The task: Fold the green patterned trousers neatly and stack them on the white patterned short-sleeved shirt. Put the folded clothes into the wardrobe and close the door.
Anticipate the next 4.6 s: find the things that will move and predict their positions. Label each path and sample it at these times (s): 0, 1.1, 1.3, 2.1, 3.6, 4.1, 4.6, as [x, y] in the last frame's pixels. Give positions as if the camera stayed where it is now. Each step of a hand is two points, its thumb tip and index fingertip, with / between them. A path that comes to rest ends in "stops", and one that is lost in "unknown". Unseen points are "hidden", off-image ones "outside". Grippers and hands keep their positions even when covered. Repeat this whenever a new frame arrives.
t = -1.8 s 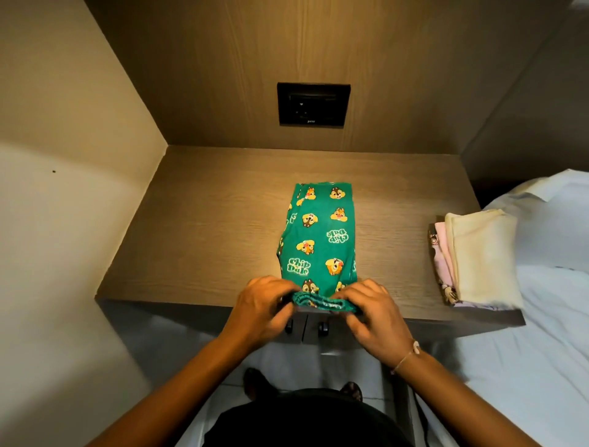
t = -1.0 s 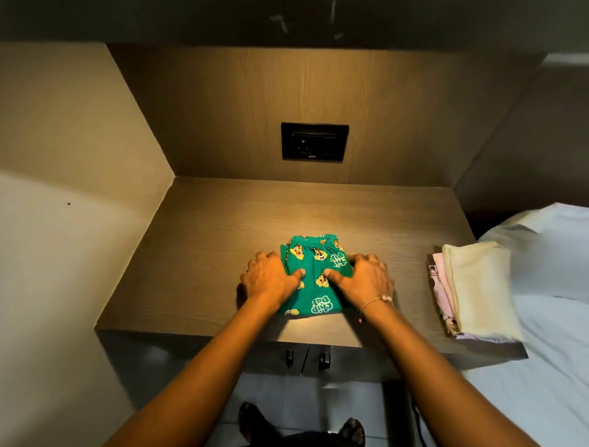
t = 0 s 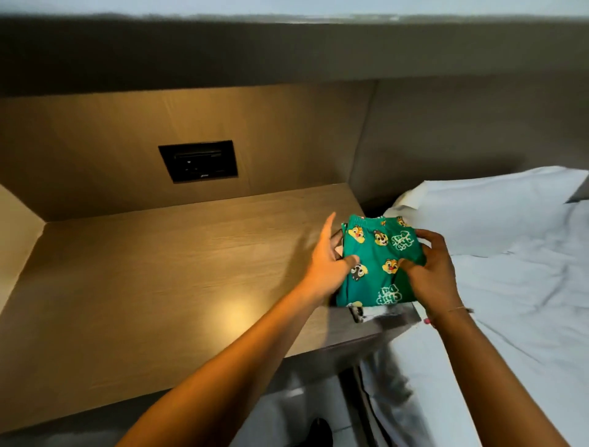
green patterned trousers: [380, 261] [370, 270] [374, 268] [271, 272] [199, 344] hidden outside
stack of folded cream and pink clothes: [377, 312] [377, 312] [379, 314] [275, 329] outside hidden outside
left hand: [356, 260]/[334, 216] [370, 274]/[362, 245] [360, 271]/[336, 248] [252, 280]/[240, 259] [147, 366]/[134, 286] unknown
right hand: [397, 260]/[410, 232] [381, 265]/[389, 239] [395, 265]/[411, 241] [279, 275]/[293, 248] [233, 343]/[262, 254] unknown

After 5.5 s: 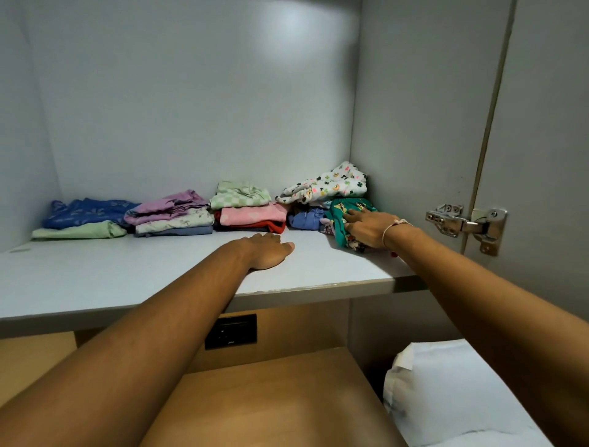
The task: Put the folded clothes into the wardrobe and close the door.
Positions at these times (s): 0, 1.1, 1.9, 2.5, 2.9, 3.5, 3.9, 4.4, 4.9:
stack of folded cream and pink clothes: [354, 242] hidden hidden [377, 242] [377, 242] [377, 242] [377, 242] [377, 242] hidden
brown wardrobe door with black handle: [541, 157] [541, 157] [541, 157] [541, 157] [541, 157] [541, 157] [541, 157] outside [350, 27]

